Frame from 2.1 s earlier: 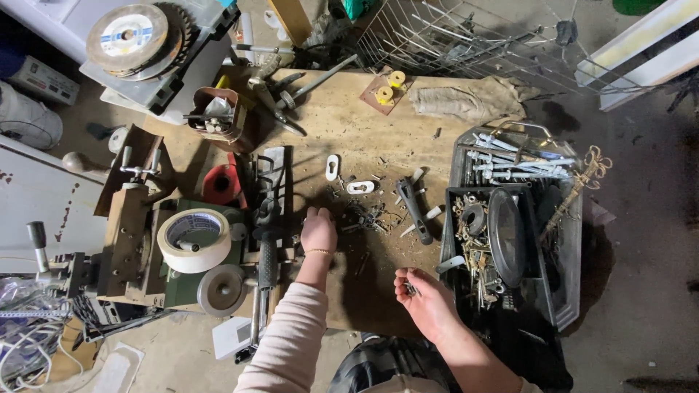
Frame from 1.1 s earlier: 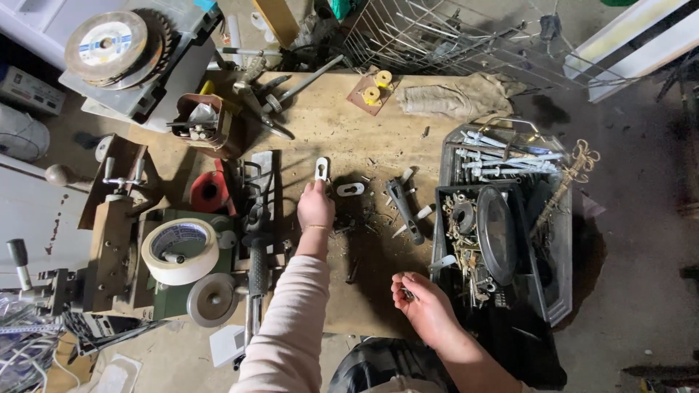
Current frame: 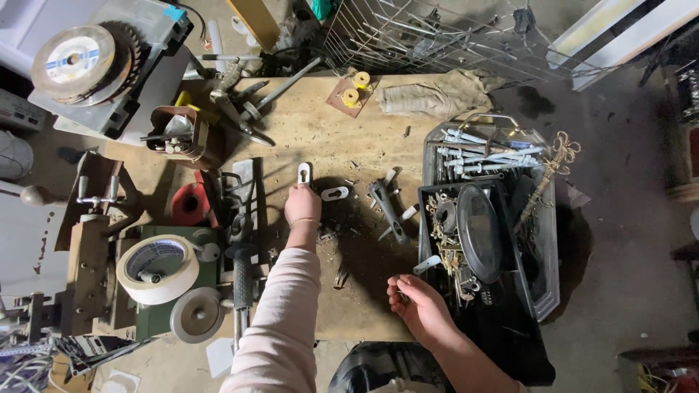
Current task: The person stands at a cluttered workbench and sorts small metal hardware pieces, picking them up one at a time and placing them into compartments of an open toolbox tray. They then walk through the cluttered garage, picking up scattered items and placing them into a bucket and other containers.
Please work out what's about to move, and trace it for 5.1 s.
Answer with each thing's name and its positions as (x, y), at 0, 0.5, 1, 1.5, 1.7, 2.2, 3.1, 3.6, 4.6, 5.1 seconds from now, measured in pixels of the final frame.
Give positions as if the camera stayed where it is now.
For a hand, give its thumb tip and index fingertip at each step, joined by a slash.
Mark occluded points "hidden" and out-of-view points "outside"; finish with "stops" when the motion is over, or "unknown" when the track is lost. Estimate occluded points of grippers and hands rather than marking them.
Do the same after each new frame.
handful of small screws: (403, 298) (400, 288) (473, 301) (552, 316) (544, 310) hidden hidden hidden hidden hidden
thin metal pin: hidden hidden hidden hidden hidden hidden (329, 239) (450, 319) hidden hidden
left hand: (305, 192)/(306, 193) (360, 239)/(364, 243) (461, 320)/(464, 313) (420, 310)/(422, 302) (395, 310)/(399, 305) (352, 262)/(354, 253) (345, 257)/(347, 249) (385, 294)/(394, 279) (340, 231)/(336, 225) (331, 232)/(334, 232)
right hand: (400, 282)/(392, 282) (401, 270)/(392, 273) (452, 296)/(437, 291) (569, 299)/(544, 294) (562, 295)/(530, 288) (552, 301)/(536, 281) (524, 313)/(519, 291) (461, 331)/(453, 320) (528, 319)/(531, 296) (529, 321)/(530, 299)

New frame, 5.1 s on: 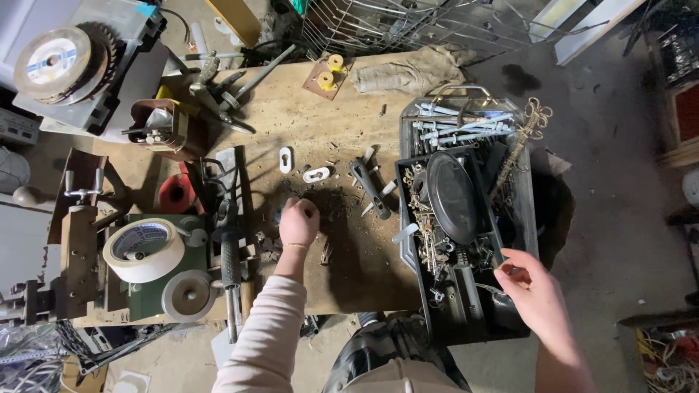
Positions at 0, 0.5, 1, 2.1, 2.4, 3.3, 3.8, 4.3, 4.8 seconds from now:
brass metal clip: (327, 252) (327, 252) (327, 252) (327, 252) (327, 252) (492, 231) (498, 210) (489, 215) hidden
left hand: (313, 211)/(315, 212) (312, 197)/(311, 196) (322, 204)/(318, 201) (433, 262)/(444, 258) (331, 259)/(316, 251) (314, 217)/(315, 218) (297, 190)/(303, 190) (301, 199)/(298, 195) (442, 280)/(441, 277)
right hand: (498, 275)/(500, 255) (499, 278)/(501, 258) (495, 279)/(496, 259) (511, 267)/(505, 252) (489, 262)/(486, 247) (504, 246)/(509, 231) (502, 221)/(506, 219) (485, 231)/(494, 225) (453, 289)/(446, 272)

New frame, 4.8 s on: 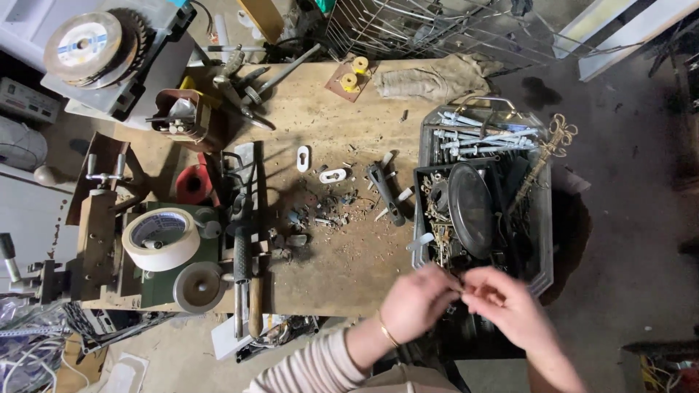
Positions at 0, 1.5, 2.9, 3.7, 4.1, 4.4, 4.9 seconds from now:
left hand: (458, 292)/(458, 290) (323, 239)/(313, 232) (312, 210)/(307, 202) (324, 192)/(322, 172) (313, 170)/(312, 173) (310, 166)/(293, 157) (295, 164)/(295, 163)
right hand: (466, 302)/(460, 284) (523, 277)/(526, 267) (533, 288)/(536, 280) (534, 292)/(537, 284) (538, 294)/(541, 286) (543, 301)/(545, 293) (552, 304)/(554, 298)

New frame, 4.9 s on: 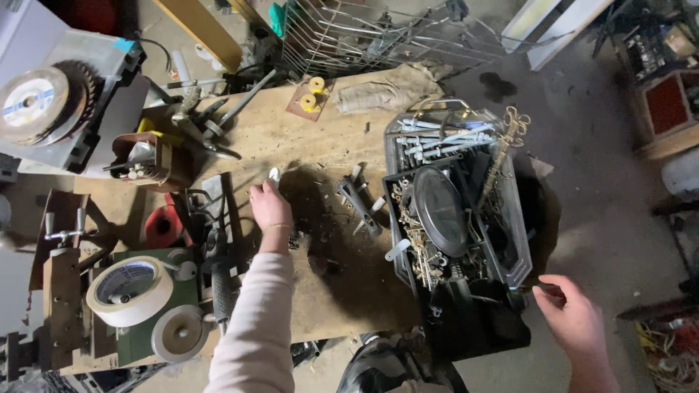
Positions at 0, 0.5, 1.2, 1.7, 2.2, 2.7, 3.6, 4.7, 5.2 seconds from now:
white oval keyhole plate: (274, 176) (491, 286) (520, 292) (538, 288) (546, 293) (542, 289) (518, 287) (408, 333) outside
white oval keyhole plate: hidden hidden (511, 312) (528, 311) (537, 317) (534, 312) (513, 307) (440, 320) (426, 387)
dark door handle backplate: (359, 205) (359, 205) (359, 205) (359, 205) (359, 205) (359, 205) (359, 213) (308, 312) outside
short light gray bar: (378, 204) (378, 204) (378, 204) (378, 204) (378, 204) (384, 166) (340, 189) (239, 377) outside
left hand: (269, 189)/(270, 187) (493, 327)/(476, 278) (349, 238)/(351, 237) (303, 196)/(302, 200) (350, 175)/(336, 162) (368, 186)/(358, 171) (329, 188)/(322, 191) (286, 337)/(288, 342) outside
right hand: (538, 291)/(539, 285) (480, 300)/(478, 275) (522, 296)/(504, 280) (538, 295)/(519, 278) (549, 296)/(527, 283) (544, 298)/(526, 281) (518, 295)/(500, 277) (424, 326)/(394, 320) outside

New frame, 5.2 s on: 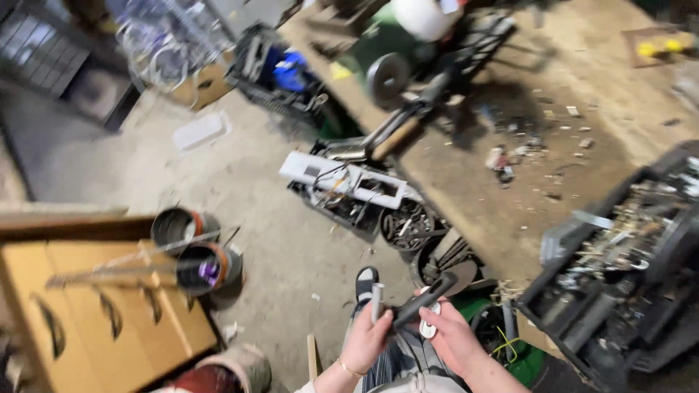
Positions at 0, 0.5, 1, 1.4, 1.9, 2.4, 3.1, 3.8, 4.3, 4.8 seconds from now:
white oval keyhole plate: (429, 319) (346, 319) (220, 369) hidden hidden hidden hidden hidden hidden hidden
dark door handle backplate: (423, 300) (344, 329) (210, 384) outside outside outside hidden hidden hidden hidden
short light gray bar: (377, 301) (208, 364) outside outside outside hidden hidden hidden hidden hidden
left hand: (389, 311)/(387, 318) (327, 331)/(325, 331) outside/(218, 387) outside outside outside outside (230, 358)/(241, 354) (277, 310)/(283, 312) (291, 266)/(294, 270)
right hand: (423, 309)/(417, 293) (349, 330)/(340, 322) (217, 381)/(222, 379) outside outside outside outside (289, 300)/(292, 299) (364, 270)/(362, 270) (389, 269)/(387, 267)

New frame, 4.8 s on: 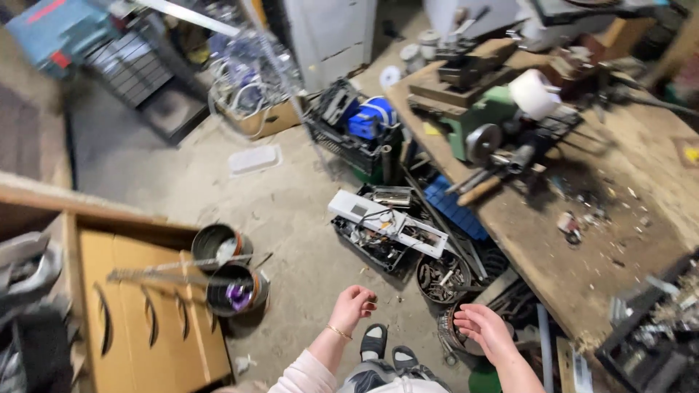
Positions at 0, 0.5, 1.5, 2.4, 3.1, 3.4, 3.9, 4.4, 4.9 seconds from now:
black toolbox tray of hardware: (659, 333) (659, 333) (667, 344) (641, 273) (581, 188) (568, 186) stops
round dark metal lid: hidden outside outside outside (624, 159) (596, 155) (601, 155) stops
left hand: (369, 292)/(371, 297) (421, 283)/(419, 289) (612, 326)/(590, 318) (593, 259)/(577, 262) (556, 199)/(542, 195) (551, 202)/(544, 199) (526, 200)/(526, 200) (528, 210)/(527, 213) (519, 209)/(516, 212)
right hand: (467, 308)/(461, 307) (524, 374)/(516, 367) outside (655, 315)/(655, 310) (593, 223)/(594, 217) (579, 218)/(593, 217) (616, 213)/(619, 211) (641, 208)/(631, 210) (634, 204)/(629, 201)

